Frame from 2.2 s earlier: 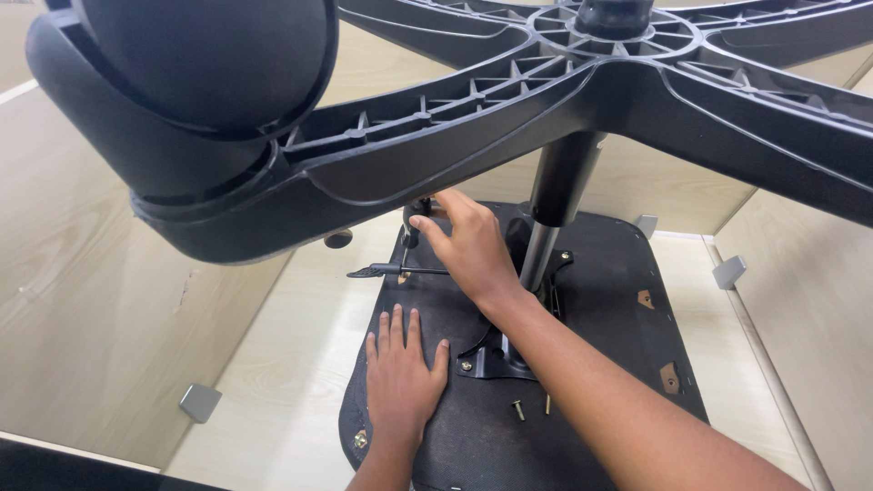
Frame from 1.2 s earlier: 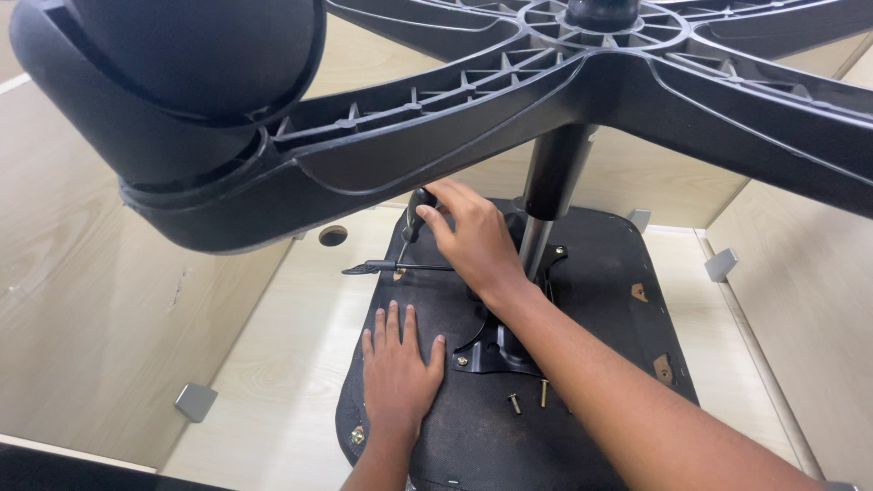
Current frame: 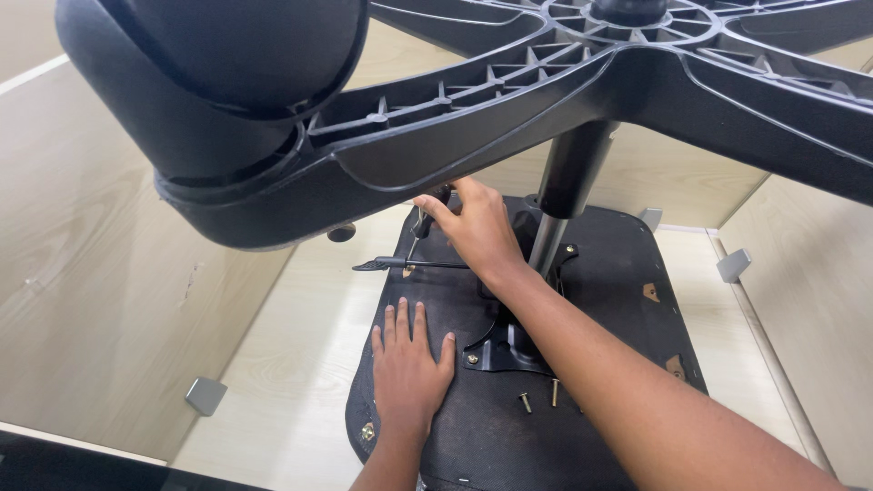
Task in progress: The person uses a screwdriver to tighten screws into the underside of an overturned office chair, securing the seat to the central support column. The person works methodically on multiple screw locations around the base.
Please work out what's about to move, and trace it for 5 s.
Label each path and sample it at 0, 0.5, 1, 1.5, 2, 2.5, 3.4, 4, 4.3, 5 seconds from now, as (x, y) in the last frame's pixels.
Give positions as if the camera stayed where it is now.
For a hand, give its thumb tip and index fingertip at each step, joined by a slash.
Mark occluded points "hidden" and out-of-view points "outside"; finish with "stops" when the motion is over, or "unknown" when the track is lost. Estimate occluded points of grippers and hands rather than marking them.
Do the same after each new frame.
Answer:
right hand: (417, 199)/(430, 194) (426, 201)/(434, 186) (430, 193)/(436, 182) (434, 206)/(453, 195) (424, 199)/(434, 187) (430, 200)/(440, 185) (433, 199)/(440, 185) (426, 200)/(436, 187) (434, 198)/(439, 185) (437, 202)/(438, 180)

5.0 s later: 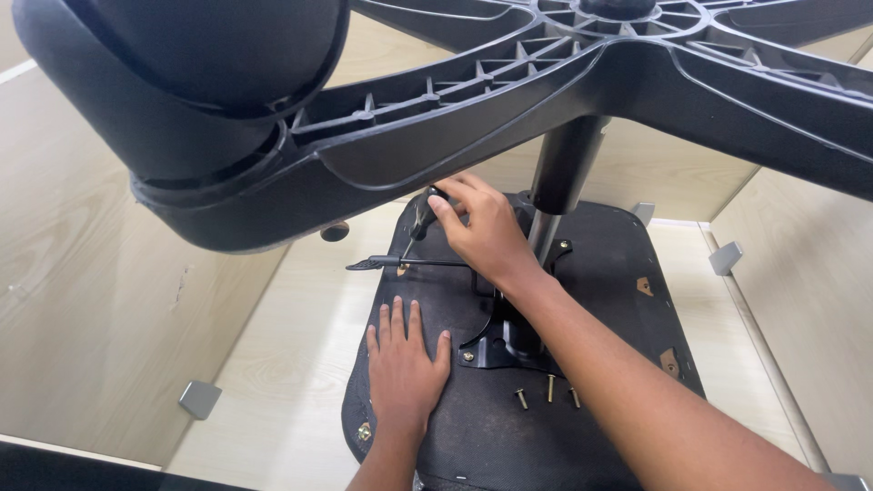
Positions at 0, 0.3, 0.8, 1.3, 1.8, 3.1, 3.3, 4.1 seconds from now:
right hand: (431, 200)/(432, 177) (418, 208)/(436, 193) (424, 202)/(437, 185) (418, 204)/(432, 184) (419, 204)/(429, 183) (429, 205)/(419, 185) (430, 205)/(416, 192) (414, 212)/(427, 187)

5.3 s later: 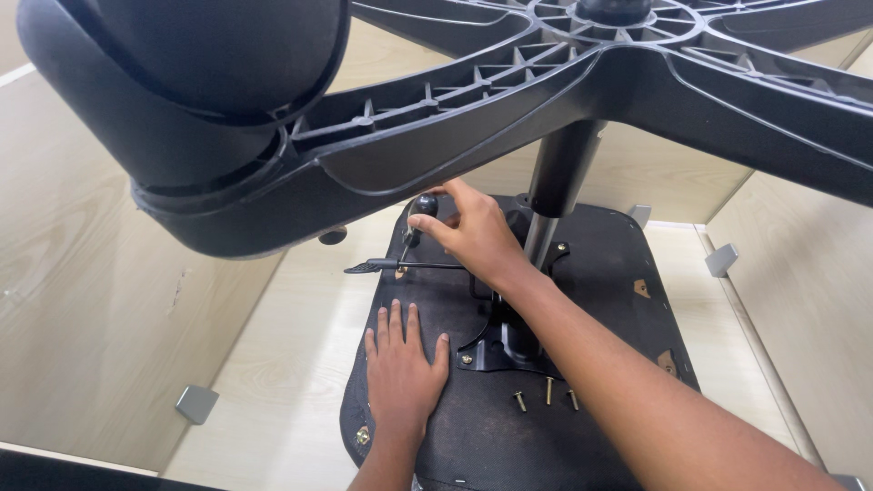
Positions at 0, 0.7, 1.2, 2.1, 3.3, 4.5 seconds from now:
right hand: (417, 223)/(430, 199) (425, 210)/(415, 185) (413, 214)/(411, 185) (414, 222)/(424, 199) (422, 205)/(417, 186) (418, 214)/(417, 187)

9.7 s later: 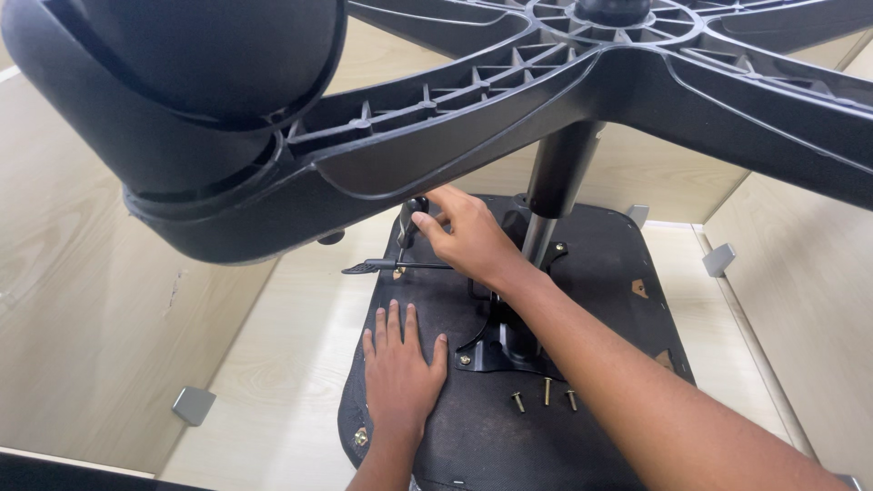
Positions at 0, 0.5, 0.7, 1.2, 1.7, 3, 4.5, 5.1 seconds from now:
black-handled screwdriver: (406, 235) (409, 237) (405, 236) (404, 237) (403, 237) (405, 236) (427, 234) (435, 231)
right hand: (414, 217)/(412, 188) (410, 226)/(413, 194) (416, 220)/(401, 198) (405, 223)/(407, 188) (409, 225)/(408, 201) (409, 219)/(418, 202) (422, 213)/(443, 204) (438, 215)/(460, 194)

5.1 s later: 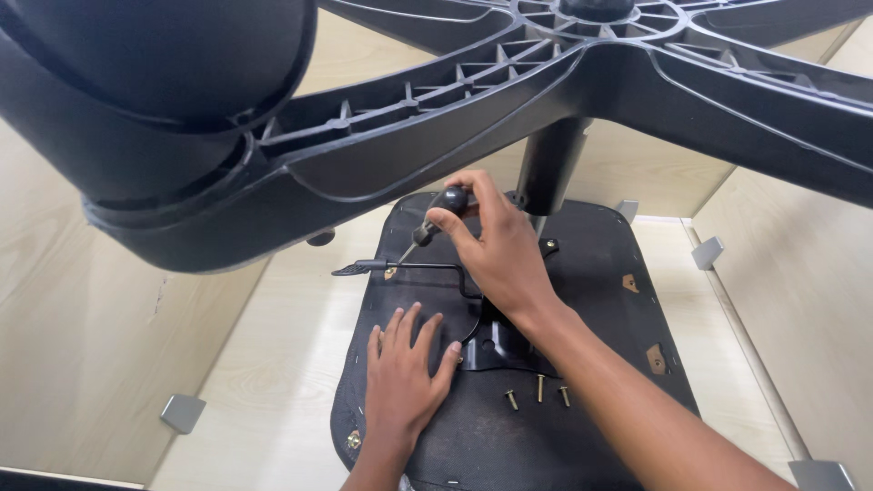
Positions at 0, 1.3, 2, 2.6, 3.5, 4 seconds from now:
black-handled screwdriver: (427, 230) (666, 328) (794, 376) (813, 393) (811, 400) (814, 412)
short brass screw: (511, 400) (521, 399) (682, 458) (688, 463) (684, 460) (692, 466)
left hand: (454, 347)/(433, 318) (533, 402)/(517, 393) (686, 470)/(683, 456) (696, 471)/(691, 457) (691, 474)/(696, 457) (699, 484)/(691, 465)
right hand: (430, 215)/(452, 193) (714, 287)/(704, 271) outside/(827, 294) outside/(850, 313) outside/(855, 324) outside/(859, 342)

